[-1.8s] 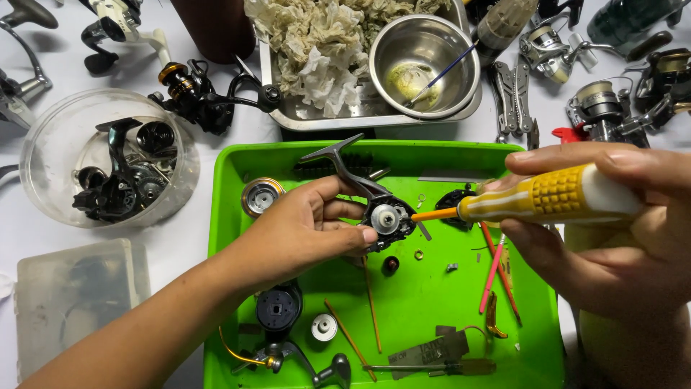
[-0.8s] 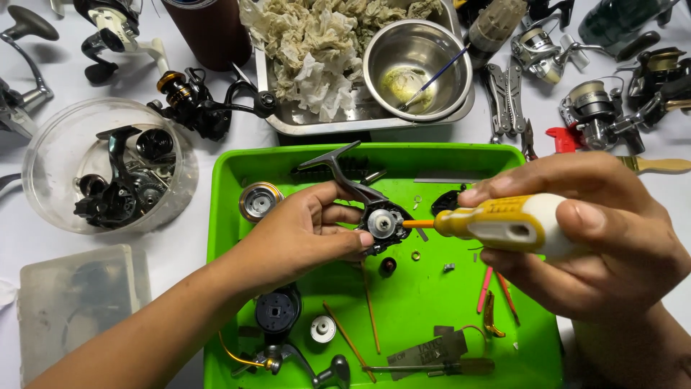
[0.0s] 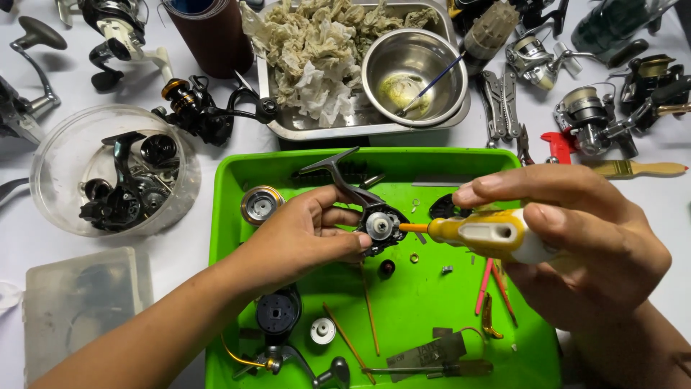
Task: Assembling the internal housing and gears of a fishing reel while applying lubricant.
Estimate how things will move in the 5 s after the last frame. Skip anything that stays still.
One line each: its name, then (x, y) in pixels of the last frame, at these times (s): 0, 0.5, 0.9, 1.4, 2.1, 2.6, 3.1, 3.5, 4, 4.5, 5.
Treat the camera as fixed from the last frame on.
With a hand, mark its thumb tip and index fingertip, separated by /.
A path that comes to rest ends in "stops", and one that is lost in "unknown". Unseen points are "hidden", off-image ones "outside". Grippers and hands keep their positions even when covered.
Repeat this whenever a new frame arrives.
yellow and white screwdriver: (480, 231) (477, 227) (479, 220) (478, 221) (476, 222) (474, 218) (478, 219) (476, 218) (477, 218) (477, 213) (476, 221)
right hand: (506, 254)/(536, 208) (495, 265)/(535, 210) (495, 244)/(533, 201) (500, 239)/(531, 199) (482, 253)/(535, 195) (499, 250)/(537, 201) (521, 244)/(538, 203) (497, 243)/(533, 208) (510, 239)/(540, 200) (506, 241)/(537, 197) (498, 253)/(531, 207)

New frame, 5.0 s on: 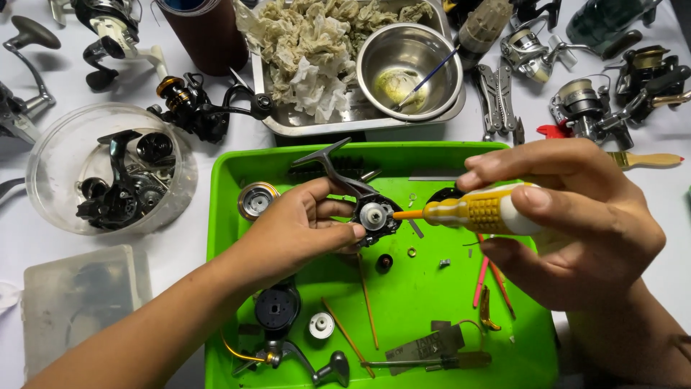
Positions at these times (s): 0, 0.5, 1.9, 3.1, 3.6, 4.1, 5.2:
dark gray fishing reel body: (364, 199) (363, 199) (362, 197) (363, 197) (363, 198) (339, 183) (306, 177)
yellow and white screwdriver: (470, 211) (469, 216) (470, 216) (476, 219) (477, 221) (460, 215) (397, 177)
left hand: (361, 232)/(365, 199) (361, 232)/(366, 198) (362, 231)/(365, 197) (362, 231)/(367, 194) (363, 232)/(366, 195) (352, 216)/(359, 171) (326, 186)/(313, 124)
right hand: (492, 242)/(523, 195) (489, 253)/(526, 193) (481, 249)/(522, 198) (490, 251)/(537, 213) (495, 253)/(527, 215) (489, 259)/(485, 242) (423, 196)/(412, 172)

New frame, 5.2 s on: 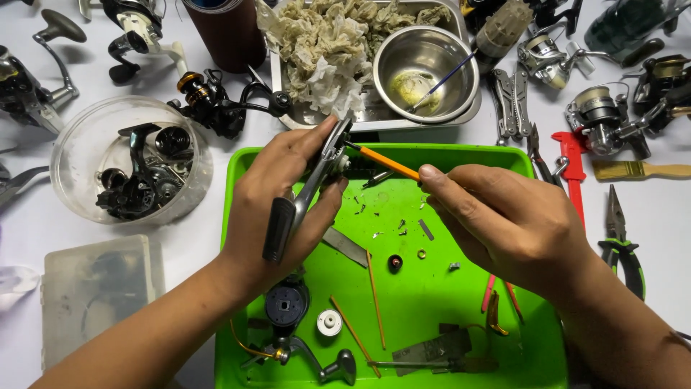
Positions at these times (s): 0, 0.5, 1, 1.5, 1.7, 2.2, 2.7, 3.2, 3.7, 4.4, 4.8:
dark gray fishing reel body: (322, 171) (326, 176) (329, 178) (318, 158) (290, 123) (258, 111) (303, 144) (318, 150) (313, 146) (291, 128) (278, 116)
yellow and white screwdriver: (412, 174) (418, 178) (421, 180) (439, 171) (492, 161) (462, 266) (442, 307) (438, 317) (432, 292) (415, 332) (434, 356)
gray printed sandpaper piece: (431, 351) (431, 351) (431, 351) (431, 351) (431, 351) (431, 351) (431, 351) (431, 351) (422, 328) (416, 348) (416, 348)
left hand: (341, 181)/(331, 119) (342, 180)/(334, 124) (344, 181)/(333, 128) (342, 171)/(321, 108) (325, 154)/(293, 87) (297, 133)/(268, 100) (312, 138)/(281, 155) (320, 149)/(285, 162) (310, 140)/(283, 148) (311, 144)/(301, 116) (281, 119)/(266, 100)
right hand: (437, 195)/(427, 170) (437, 205)/(428, 168) (438, 206)/(433, 172) (441, 199)/(443, 153) (486, 187)/(498, 133) (486, 275)/(465, 253) (460, 318)/(444, 299) (453, 354)/(428, 301) (451, 306)/(446, 294) (440, 351)/(425, 335) (431, 283)/(412, 267)

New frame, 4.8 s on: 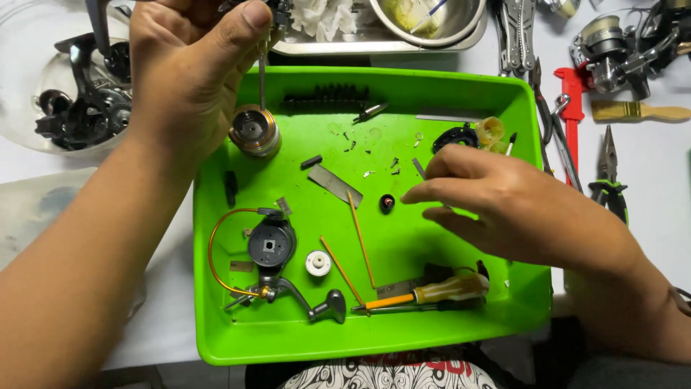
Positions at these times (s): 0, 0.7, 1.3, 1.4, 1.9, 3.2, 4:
dark gray fishing reel body: (259, 11) outside outside outside (362, 125) (420, 119) (416, 132)
left hand: (262, 13)/outside outside (263, 14)/outside (279, 33)/(271, 11) (362, 167)/(373, 60) (377, 143)/(373, 126) (376, 139)/(365, 142)
right hand: (429, 218)/(411, 201) (507, 125)/(487, 95) (500, 150)/(483, 116) (492, 158)/(471, 126) (400, 190)/(398, 84) (401, 157)/(404, 105) (399, 165)/(401, 115)

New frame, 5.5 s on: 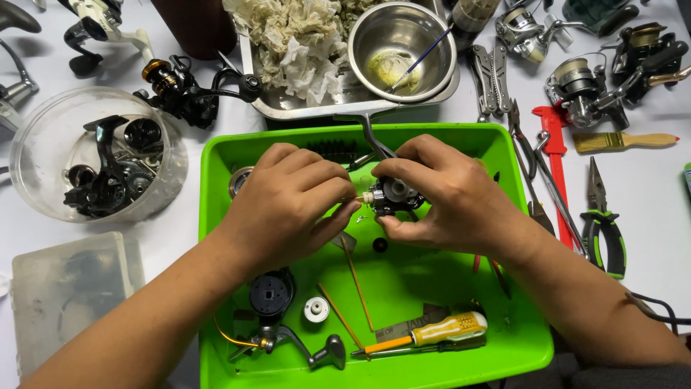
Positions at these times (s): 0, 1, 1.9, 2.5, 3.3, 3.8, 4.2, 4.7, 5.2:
dark gray fishing reel body: (394, 186) (391, 187) (394, 182) (406, 170) (436, 140) (443, 135) stops
wad of crumpled used tissues: (296, 45) (296, 45) (296, 45) (296, 45) (296, 45) (315, 47) (310, 28) (315, 45) (317, 40)
left hand: (358, 195)/(345, 198) (358, 200)/(348, 199) (300, 143)/(278, 117) (304, 142)/(309, 115) (289, 54)/(299, 18) (290, 41)/(297, 30) (271, 7)/outside (301, 41)/(306, 26) (277, 39)/(287, 19)
right hand: (384, 213)/(379, 170) (379, 213)/(378, 171) (381, 209)/(381, 165) (388, 198)/(390, 155) (410, 168)/(429, 121) (419, 164)/(437, 118) stops

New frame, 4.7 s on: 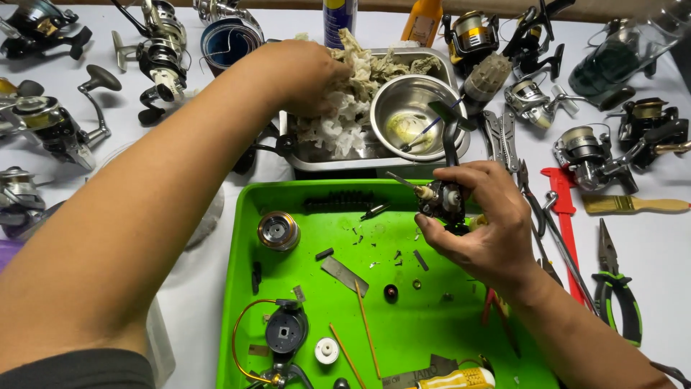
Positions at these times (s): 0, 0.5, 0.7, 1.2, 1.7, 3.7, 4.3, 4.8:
wad of crumpled used tissues: (339, 103) (341, 98) (340, 98) (337, 96) (318, 62) (330, 36) (325, 22) (204, 39)
left hand: (327, 100)/(332, 87) (306, 97)/(316, 81) (314, 79)/(315, 75) (326, 88)/(337, 67) (300, 48)/(340, 34) (274, 28)/(302, 33) (254, 67)/(276, 71) (227, 68)/(247, 74)

